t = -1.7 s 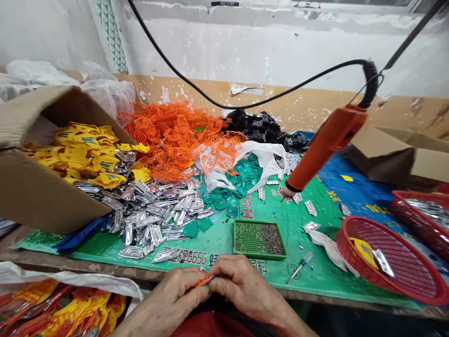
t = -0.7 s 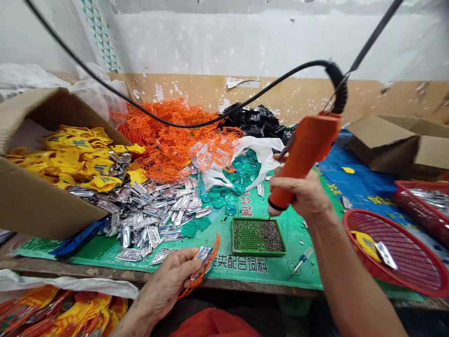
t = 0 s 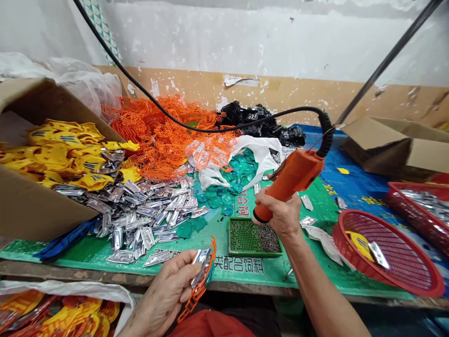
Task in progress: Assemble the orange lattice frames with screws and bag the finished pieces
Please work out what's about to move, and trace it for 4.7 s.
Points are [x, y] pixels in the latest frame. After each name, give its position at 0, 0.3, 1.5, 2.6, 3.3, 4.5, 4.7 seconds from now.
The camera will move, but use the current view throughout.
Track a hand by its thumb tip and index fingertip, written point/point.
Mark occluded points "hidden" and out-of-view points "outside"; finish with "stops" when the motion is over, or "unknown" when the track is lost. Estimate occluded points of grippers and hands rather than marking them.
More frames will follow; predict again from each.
orange electric screwdriver: [288, 183] [287, 182] [288, 186] [276, 209] [273, 209] [292, 188] [289, 190]
orange lattice frame: [201, 278] [201, 274] [205, 274] [210, 269] [209, 269] [203, 273] [200, 272]
left hand: [207, 260]/[207, 268] [211, 258]/[213, 262] [214, 259]/[211, 269] [221, 262]/[219, 268] [220, 260]/[219, 267] [200, 256]/[199, 265] [200, 258]/[196, 264]
right hand: [257, 194]/[263, 192] [256, 194]/[263, 193] [256, 199]/[262, 197] [231, 228]/[249, 185] [227, 234]/[241, 192] [259, 199]/[265, 202] [258, 200]/[264, 203]

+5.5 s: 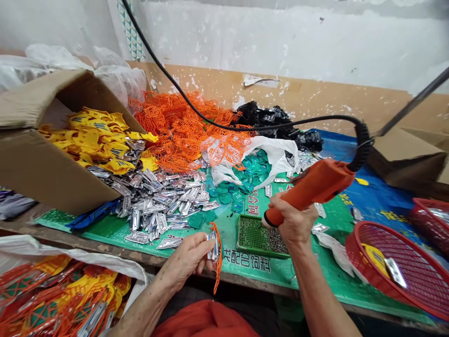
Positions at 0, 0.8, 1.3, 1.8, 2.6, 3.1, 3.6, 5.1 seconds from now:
orange electric screwdriver: [307, 190] [281, 201] [274, 202] [278, 208] [283, 209] [295, 228] [331, 180] [282, 205]
orange lattice frame: [216, 256] [220, 259] [220, 259] [220, 260] [221, 260] [227, 260] [203, 267] [147, 243]
left hand: [220, 238]/[213, 253] [224, 251]/[219, 254] [226, 250]/[225, 254] [228, 248]/[226, 254] [229, 247]/[226, 254] [228, 247]/[224, 253] [208, 238]/[208, 233] [125, 233]/[151, 235]
right hand: [272, 196]/[279, 199] [242, 221]/[252, 187] [234, 223]/[245, 189] [234, 226]/[250, 188] [227, 236]/[240, 230] [239, 234]/[255, 199] [289, 187]/[309, 178] [144, 178]/[148, 173]

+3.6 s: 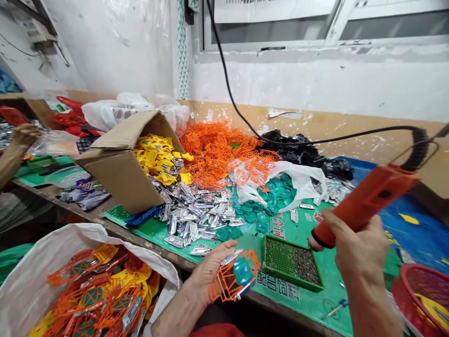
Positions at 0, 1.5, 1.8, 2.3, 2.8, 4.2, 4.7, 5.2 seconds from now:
orange electric screwdriver: [361, 206] [377, 176] stops
orange lattice frame: [234, 276] [192, 242] [186, 250] [207, 253] [228, 271] [236, 265] [237, 266] [236, 286]
yellow plastic hood piece: [185, 178] [185, 178] [193, 173] [208, 162] [233, 245] [258, 260] [256, 260] [236, 247]
left hand: [240, 248]/[238, 245] [178, 231]/[193, 236] [162, 231]/[182, 237] [190, 234]/[203, 234] [223, 233]/[237, 238] [236, 272]/[259, 255] [238, 272]/[258, 255] [242, 261]/[249, 265]
right hand: [320, 210]/[341, 205] [185, 189]/[188, 185] [182, 185]/[183, 180] [205, 166]/[206, 164] [226, 239]/[223, 241] [260, 286]/[257, 239] [257, 289]/[255, 241] [242, 250]/[238, 232]

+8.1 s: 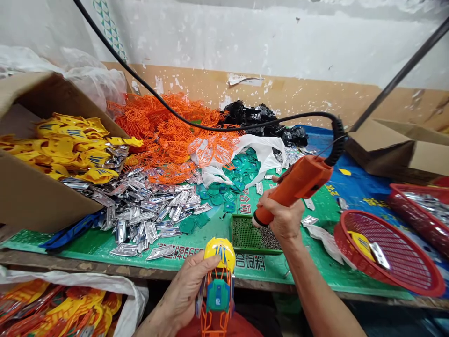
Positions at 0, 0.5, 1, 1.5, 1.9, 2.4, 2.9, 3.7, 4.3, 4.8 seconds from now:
orange electric screwdriver: [293, 187] [293, 186] [305, 203] [284, 205] [286, 207] [285, 208] [290, 220] [295, 188] [292, 188] [290, 187]
orange lattice frame: [217, 298] [218, 300] [218, 303] [217, 302] [217, 302] [218, 304] [217, 313] [217, 300] [219, 299] [220, 298]
yellow plastic hood piece: [220, 253] [220, 255] [221, 257] [219, 256] [219, 256] [220, 257] [219, 263] [219, 255] stops
left hand: [223, 255]/[227, 260] [225, 257]/[229, 265] [227, 257]/[229, 262] [224, 257]/[228, 261] [224, 257]/[229, 260] [226, 259]/[230, 263] [230, 266]/[231, 276] [223, 256]/[226, 264] stops
right hand: [261, 197]/[268, 195] [262, 196]/[267, 192] [262, 216]/[273, 183] [238, 223]/[254, 184] [237, 224]/[249, 190] [237, 226]/[244, 202] [237, 233]/[251, 196] [261, 197]/[267, 196] stops

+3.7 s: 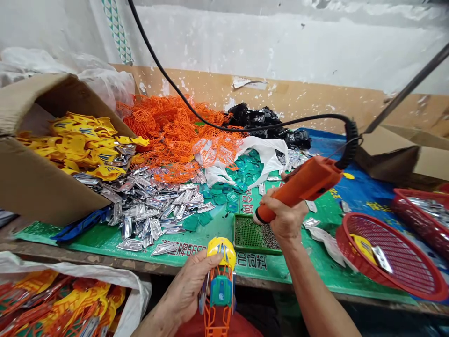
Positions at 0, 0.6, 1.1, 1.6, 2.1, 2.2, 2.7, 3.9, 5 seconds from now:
orange electric screwdriver: [298, 187] [295, 188] [293, 186] [335, 190] [315, 207] [314, 207] [305, 209] [341, 198] [295, 186]
orange lattice frame: [220, 295] [221, 294] [223, 293] [223, 291] [222, 291] [222, 291] [222, 290] [220, 299] [223, 306]
yellow plastic hood piece: [222, 252] [221, 249] [220, 249] [219, 248] [218, 249] [218, 249] [219, 248] [218, 252] [227, 262]
left hand: [226, 253]/[229, 261] [226, 252]/[229, 260] [228, 251]/[229, 259] [224, 248]/[228, 254] [225, 249]/[228, 252] [225, 249]/[228, 252] [225, 248]/[228, 251] [225, 254]/[227, 261] [231, 262]/[234, 268]
right hand: [265, 196]/[270, 196] [264, 195]/[267, 194] [262, 196]/[267, 194] [279, 207]/[287, 191] [257, 227]/[276, 189] [257, 227]/[275, 190] [255, 226]/[272, 188] [280, 211]/[290, 192] [266, 194]/[271, 192]

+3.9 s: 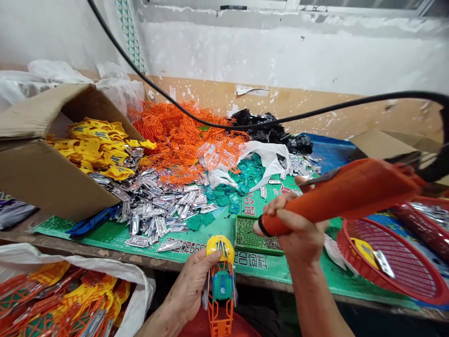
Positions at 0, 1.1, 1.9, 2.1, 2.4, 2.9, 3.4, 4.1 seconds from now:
orange electric screwdriver: [333, 197] [294, 187] [323, 205] [313, 208] [309, 208] stops
yellow plastic hood piece: [220, 249] [228, 258] [232, 256] stops
left hand: [227, 250]/[228, 258] [233, 258]/[235, 264] [227, 254]/[233, 259] [226, 256]/[230, 262] [226, 255]/[229, 261] [227, 255]/[228, 262] stops
right hand: [278, 208]/[287, 191] [266, 195]/[271, 193] [278, 220]/[291, 194] [260, 228]/[275, 196] [254, 227]/[269, 193] [253, 228]/[268, 194] [253, 228]/[271, 192] [248, 227]/[267, 192]

